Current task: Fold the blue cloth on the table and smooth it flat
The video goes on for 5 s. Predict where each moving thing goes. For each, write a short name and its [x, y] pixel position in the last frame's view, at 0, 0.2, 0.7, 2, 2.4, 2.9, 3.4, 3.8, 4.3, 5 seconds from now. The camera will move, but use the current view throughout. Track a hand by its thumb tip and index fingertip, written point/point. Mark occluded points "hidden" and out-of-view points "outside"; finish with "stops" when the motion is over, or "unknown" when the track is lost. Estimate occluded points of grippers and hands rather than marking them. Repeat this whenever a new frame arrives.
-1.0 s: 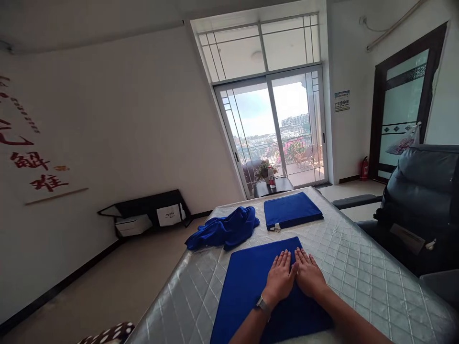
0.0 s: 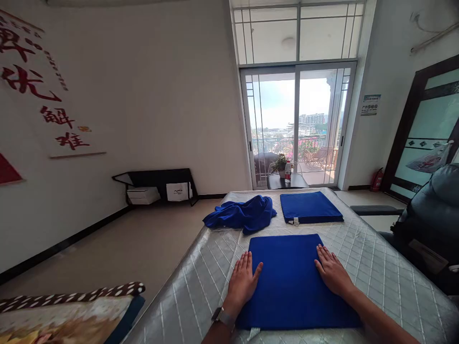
left hand: [262, 265]/[251, 254] [262, 266]/[251, 254] [265, 267]/[254, 253] [268, 290]/[260, 270] [263, 294]/[250, 273] [260, 295]/[249, 274] [349, 324]/[337, 287] [299, 319]/[288, 287] [261, 318]/[250, 293] [261, 319]/[251, 292]
right hand: [316, 262]/[317, 248] [320, 273]/[320, 257] [324, 281]/[323, 263] [323, 283]/[322, 265] [323, 283]/[322, 264] [327, 309]/[328, 285] [333, 313]/[326, 291] [332, 312]/[328, 289] [332, 312]/[328, 288] [319, 276]/[320, 259]

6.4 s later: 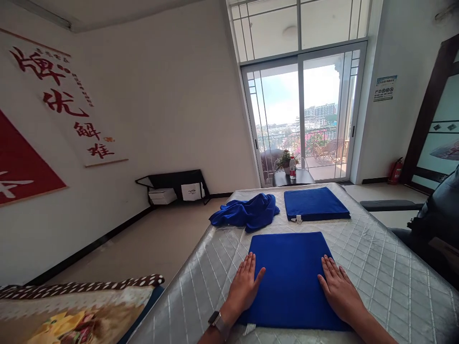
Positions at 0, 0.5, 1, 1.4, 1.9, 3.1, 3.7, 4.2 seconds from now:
left hand: [267, 269]/[257, 255] [262, 272]/[252, 257] [260, 269]/[252, 255] [280, 271]/[276, 254] [320, 261]/[312, 245] [264, 253]/[252, 244] [267, 253]/[256, 243] [327, 243]/[323, 233]
right hand: [320, 277]/[321, 260] [319, 278]/[321, 261] [313, 254]/[316, 242] [314, 255]/[317, 242] [317, 258]/[315, 244] [311, 245]/[312, 234] [311, 244]/[314, 233] [317, 250]/[313, 235]

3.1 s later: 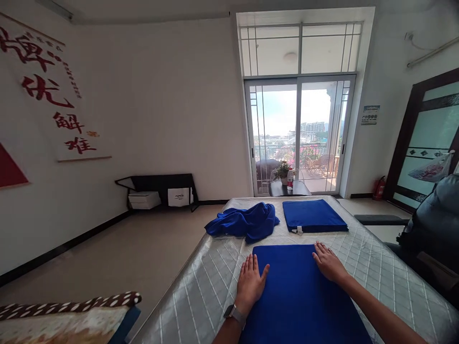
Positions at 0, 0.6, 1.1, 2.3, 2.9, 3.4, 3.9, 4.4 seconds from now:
left hand: [269, 266]/[255, 256] [272, 266]/[259, 255] [333, 255]/[326, 246] [270, 254]/[259, 246] [270, 255]/[259, 247] [270, 255]/[260, 246] [328, 260]/[323, 250] [310, 258]/[304, 248]

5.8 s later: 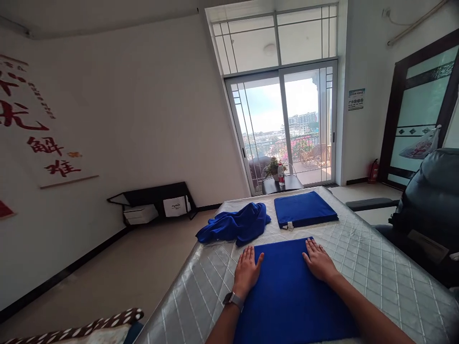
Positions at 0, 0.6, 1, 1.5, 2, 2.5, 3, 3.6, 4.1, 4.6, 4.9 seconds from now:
left hand: [262, 255]/[253, 247] [318, 250]/[314, 241] [303, 254]/[297, 244] [261, 259]/[253, 250] [260, 259]/[251, 250] [260, 259]/[251, 250] [272, 262]/[262, 251] [285, 275]/[277, 259] [259, 282]/[249, 266] stops
right hand: [303, 253]/[306, 242] [309, 259]/[306, 243] [306, 254]/[307, 242] [304, 253]/[306, 241] [303, 254]/[306, 241] [306, 267]/[308, 252] [307, 267]/[309, 252] [309, 268]/[310, 252] stops

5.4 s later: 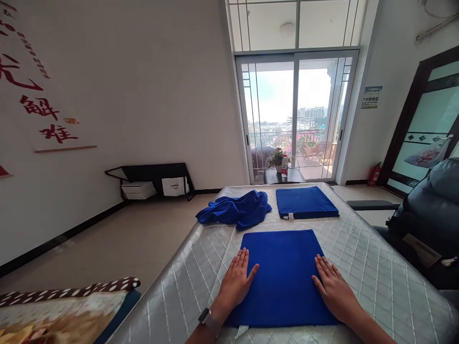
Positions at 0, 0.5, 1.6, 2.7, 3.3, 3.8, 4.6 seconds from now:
left hand: [257, 267]/[248, 251] [323, 285]/[318, 260] [260, 283]/[249, 263] [328, 319]/[324, 283] [261, 319]/[256, 288] [251, 321]/[247, 289] [251, 324]/[246, 290]
right hand: [312, 278]/[314, 260] [316, 281]/[312, 262] [313, 280]/[313, 261] [321, 307]/[317, 283] [321, 305]/[320, 281] [321, 305]/[320, 282] [309, 268]/[309, 252]

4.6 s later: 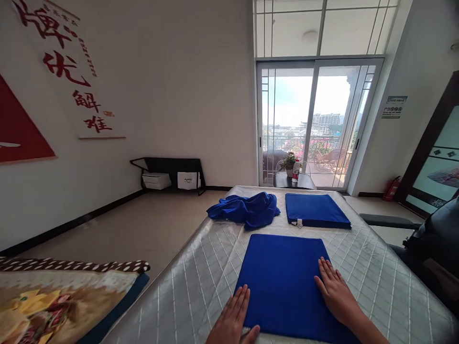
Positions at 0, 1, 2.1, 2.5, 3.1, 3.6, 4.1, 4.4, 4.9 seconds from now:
left hand: [254, 326]/[251, 291] [327, 293]/[320, 267] [258, 267]/[250, 251] unknown
right hand: [317, 278]/[318, 262] [320, 283]/[316, 266] [318, 275]/[318, 262] [311, 255]/[315, 243] [314, 255]/[316, 244] [316, 259]/[313, 245] [314, 255]/[315, 243] [314, 255]/[315, 243] [310, 249]/[313, 239]

